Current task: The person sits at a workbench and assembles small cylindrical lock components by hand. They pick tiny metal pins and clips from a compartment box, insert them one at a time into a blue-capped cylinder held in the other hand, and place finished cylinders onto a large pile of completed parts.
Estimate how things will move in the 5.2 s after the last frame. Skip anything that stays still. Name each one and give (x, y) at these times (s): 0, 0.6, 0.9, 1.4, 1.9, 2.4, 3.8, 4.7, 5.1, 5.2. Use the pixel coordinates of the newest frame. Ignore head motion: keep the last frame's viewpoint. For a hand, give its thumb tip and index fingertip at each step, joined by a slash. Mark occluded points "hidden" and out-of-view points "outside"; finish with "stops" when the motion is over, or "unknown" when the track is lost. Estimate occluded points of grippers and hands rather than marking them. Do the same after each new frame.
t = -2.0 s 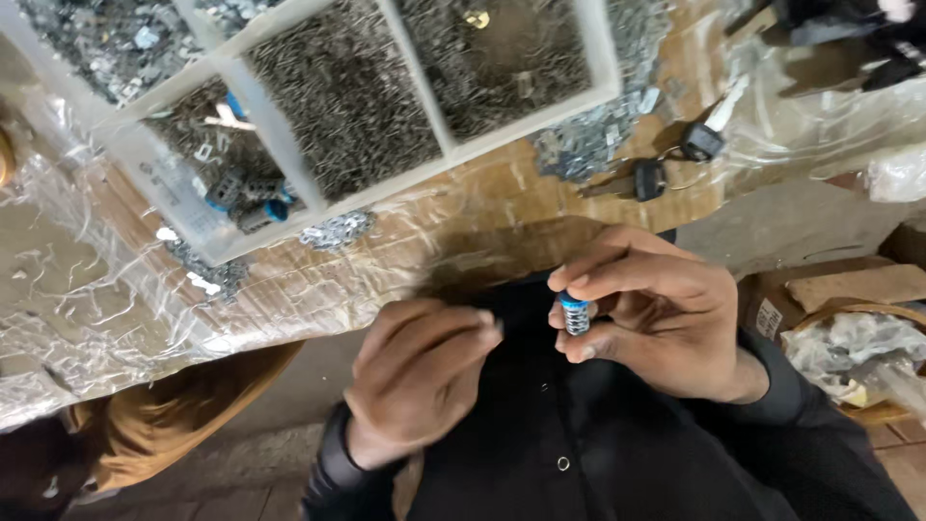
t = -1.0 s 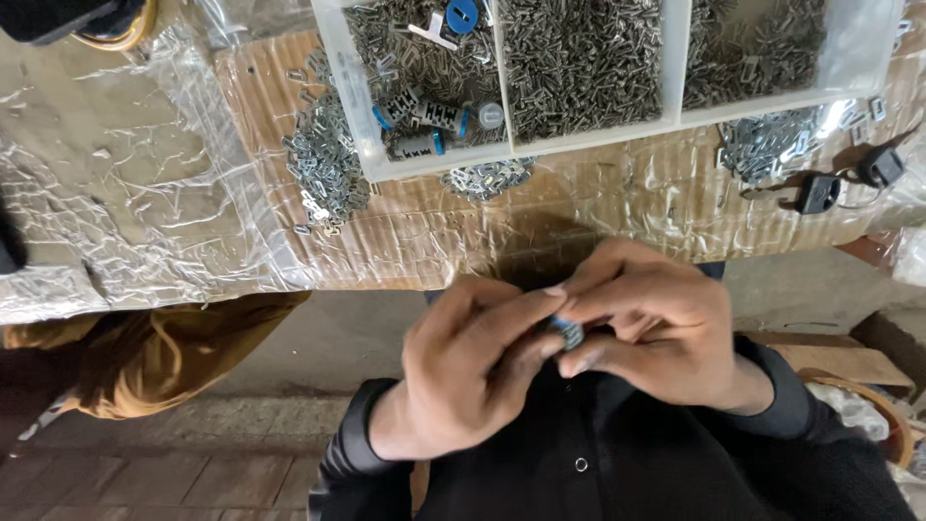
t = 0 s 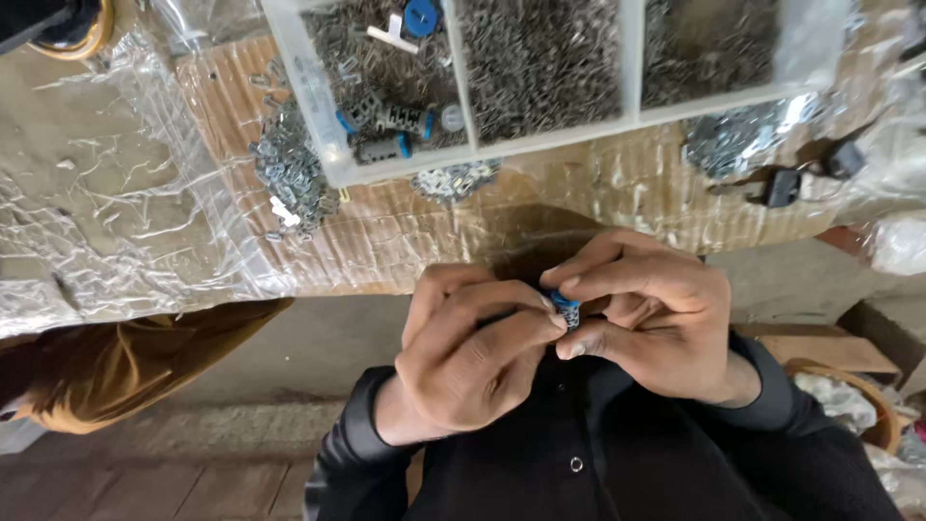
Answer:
blue-capped lock cylinder: (566, 310) (547, 323) (537, 330) (619, 309) (581, 303) (716, 305) (603, 306) (589, 291) (579, 312) (580, 343)
left hand: (547, 327)/(545, 322) (544, 373)/(546, 340) (432, 279)/(381, 246) (500, 321)/(510, 331) (560, 316)/(569, 318) (666, 229)/(644, 149) (572, 340)/(570, 332) (522, 370)/(519, 352) (521, 377)/(531, 363) (542, 373)/(531, 345)
right hand: (574, 330)/(569, 284) (559, 379)/(542, 339) (554, 353)/(537, 301) (623, 340)/(626, 281) (588, 334)/(584, 282) (700, 332)/(722, 282) (595, 334)/(604, 279) (587, 327)/(592, 270) (582, 349)/(577, 293) (586, 370)/(577, 312)

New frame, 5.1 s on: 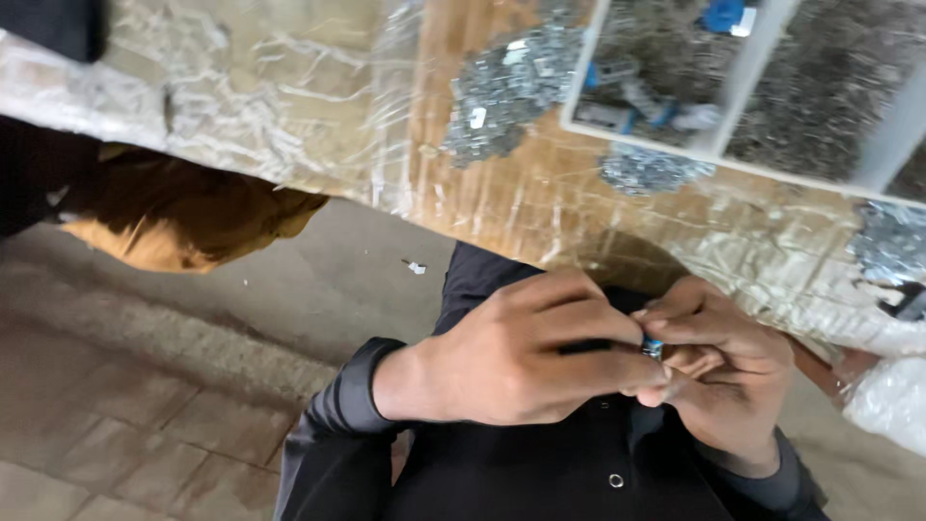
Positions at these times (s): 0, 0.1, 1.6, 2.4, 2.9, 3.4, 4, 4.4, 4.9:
blue-capped lock cylinder: (653, 347) (640, 376) (699, 356) (757, 363) hidden hidden hidden hidden hidden
pair of black-headed keys on a ring: (909, 301) (909, 301) (909, 301) (692, 330) (611, 484) hidden hidden hidden hidden
blue-capped lock cylinder: (611, 75) (611, 75) (611, 75) (611, 75) (611, 75) (722, 82) (870, 92) outside outside
left hand: (607, 383)/(648, 371) (626, 387)/(636, 357) (664, 376)/(702, 365) (709, 357)/(721, 305) (576, 457)/(616, 471) (607, 89)/(634, 64) (846, 102)/(900, 89) (819, 88)/(820, 65) (814, 80)/(834, 60)
right hand: (642, 382)/(658, 329) (636, 403)/(649, 346) (682, 386)/(701, 333) (764, 372)/(778, 348) (616, 445)/(598, 384) outside (911, 142)/outside outside outside

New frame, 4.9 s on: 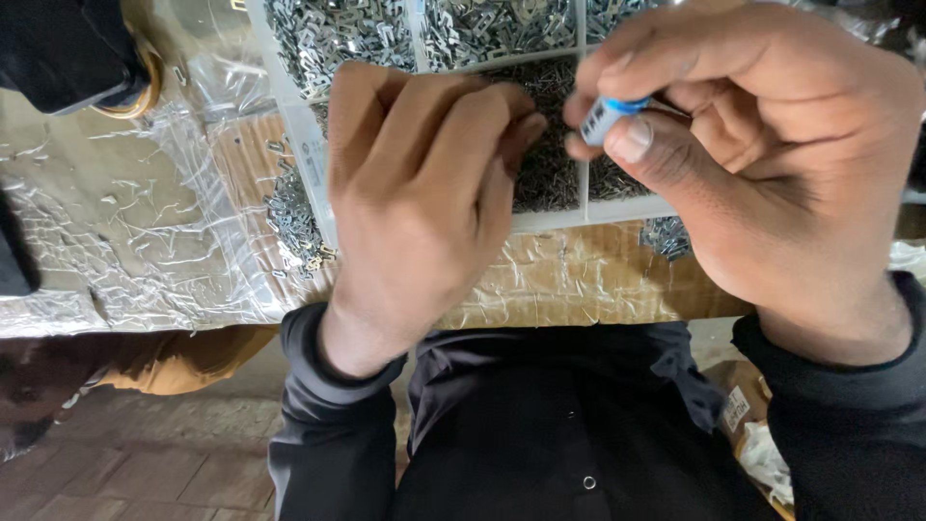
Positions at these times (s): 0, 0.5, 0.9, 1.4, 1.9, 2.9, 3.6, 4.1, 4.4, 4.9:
blue-capped lock cylinder: (608, 117) (610, 124) (600, 121) (580, 149) (572, 153) (564, 155) (568, 159) (557, 164) (596, 108) (575, 160)
left hand: (518, 131)/(506, 123) (547, 152)/(528, 131) (550, 136)/(532, 118) (528, 175)/(514, 147) (539, 175)/(497, 174) (526, 173)/(475, 143) (512, 168)/(460, 150) (565, 158)/(499, 127) (525, 138)/(518, 129) (518, 180)/(466, 146)
right hand: (628, 110)/(617, 75) (623, 123)/(620, 71) (595, 151)/(623, 71) (593, 170)/(619, 106) (580, 177)/(593, 133) (584, 186)/(594, 122) (585, 179)/(590, 121) (581, 180)/(579, 130) (601, 150)/(628, 76) (576, 186)/(619, 118)

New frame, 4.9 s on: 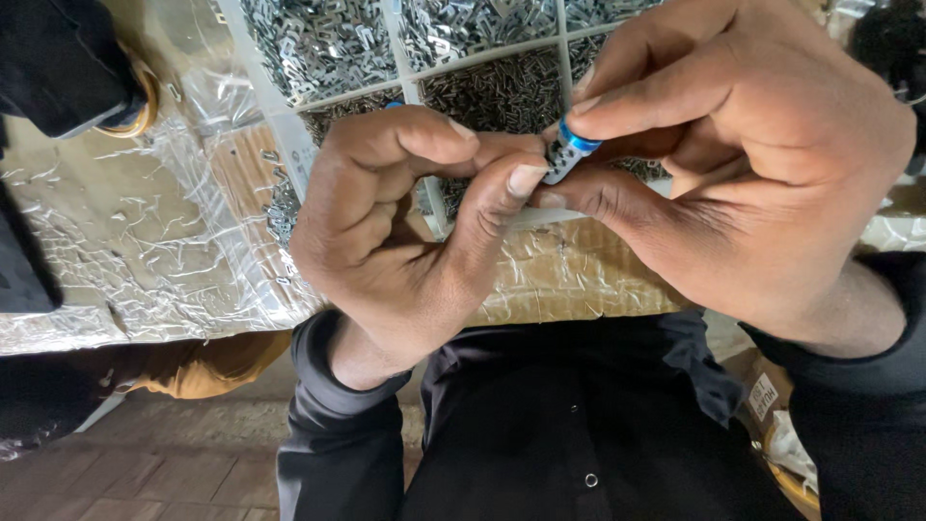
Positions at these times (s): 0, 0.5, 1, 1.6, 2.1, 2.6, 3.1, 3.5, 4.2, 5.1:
blue-capped lock cylinder: (569, 152) (565, 152) (572, 128) (561, 100) (564, 105) (562, 141) (567, 130) (559, 124) (578, 113) (571, 124)
left hand: (503, 177)/(448, 145) (504, 165)/(458, 153) (523, 154)/(483, 123) (519, 120)/(515, 100) (513, 140)/(511, 116) (502, 170)/(451, 138) (515, 136)/(491, 117) (519, 133)/(517, 116) (545, 131)/(544, 112) (500, 153)/(490, 147)
right hand: (567, 179)/(605, 106) (561, 174)/(601, 112) (573, 147)/(591, 82) (564, 131)/(584, 84) (569, 127)/(581, 74) (575, 152)/(596, 98) (583, 142)/(602, 94) (580, 137)/(593, 83) (588, 148)/(604, 85) (589, 139)/(614, 77)

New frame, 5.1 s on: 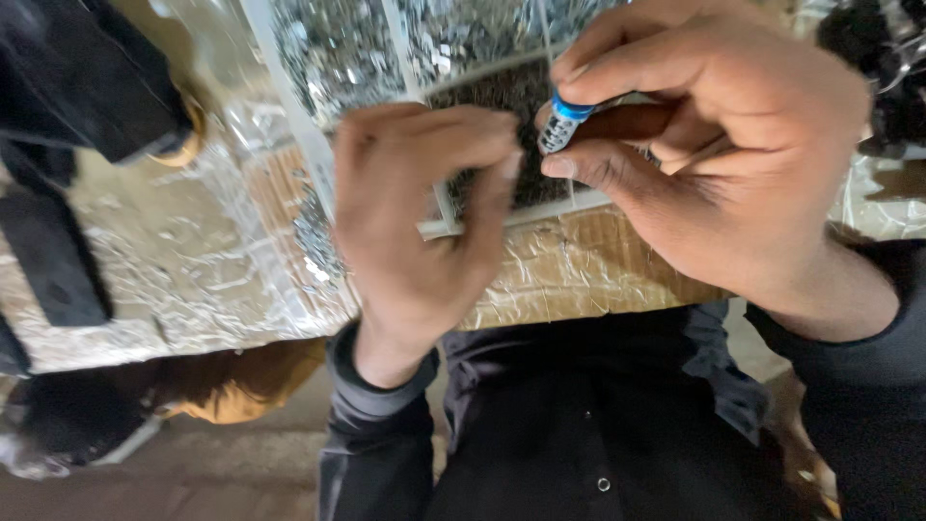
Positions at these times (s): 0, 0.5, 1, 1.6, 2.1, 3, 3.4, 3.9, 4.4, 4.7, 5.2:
blue-capped lock cylinder: (561, 124) (834, 307) (679, 339) outside (819, 275) (696, 366) (698, 382) (588, 349) (586, 355) (525, 383) (562, 370)
pair of black-headed keys on a ring: hidden hidden hidden (789, 225) (729, 232) stops
right hand: (579, 138)/(595, 80) (792, 327)/(843, 282) (675, 362)/(692, 327) (869, 279)/outside (771, 294)/(847, 244) (692, 390)/(712, 350) (686, 399)/(701, 361) (590, 379)/(588, 322) (592, 377)/(590, 334) (544, 401)/(528, 375) (567, 394)/(558, 344)

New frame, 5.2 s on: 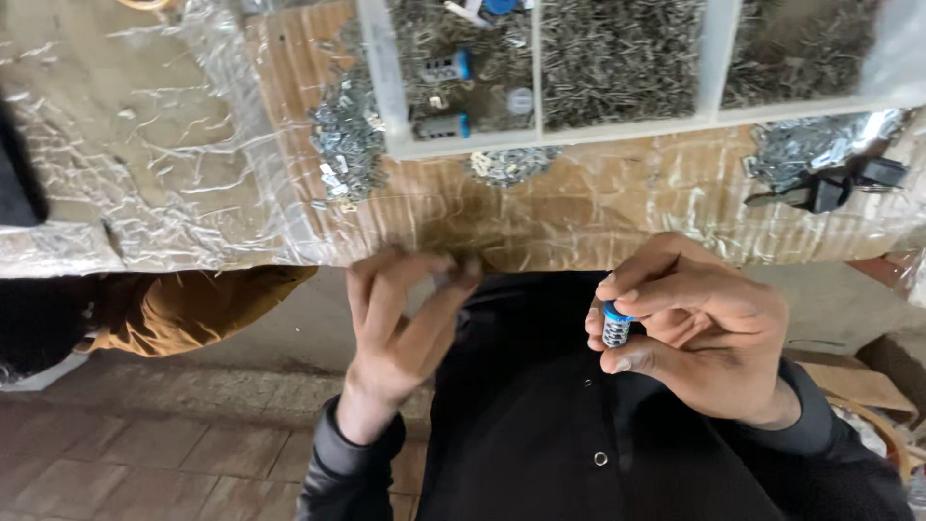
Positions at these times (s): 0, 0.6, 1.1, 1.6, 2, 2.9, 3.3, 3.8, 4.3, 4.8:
blue-capped lock cylinder: (616, 324) (648, 314) (774, 336) (681, 319) (606, 377) (654, 308) (662, 304) (585, 338) (580, 328) (600, 333)
left hand: (476, 269)/(461, 243) (628, 347)/(642, 337) (676, 271)/(685, 215) (624, 334)/(631, 329) (597, 365)/(588, 336) (507, 267)/(515, 266) (614, 309)/(632, 304) (553, 334)/(545, 301) (464, 249)/(408, 188) (431, 246)/(432, 256)
right hand: (615, 350)/(620, 294) (653, 352)/(656, 314) (755, 360)/(784, 313) (690, 347)/(699, 296) (616, 383)/(610, 339) (654, 339)/(665, 284) (659, 335)/(673, 281) (596, 372)/(588, 322) (593, 361)/(587, 311) (614, 366)/(615, 316)

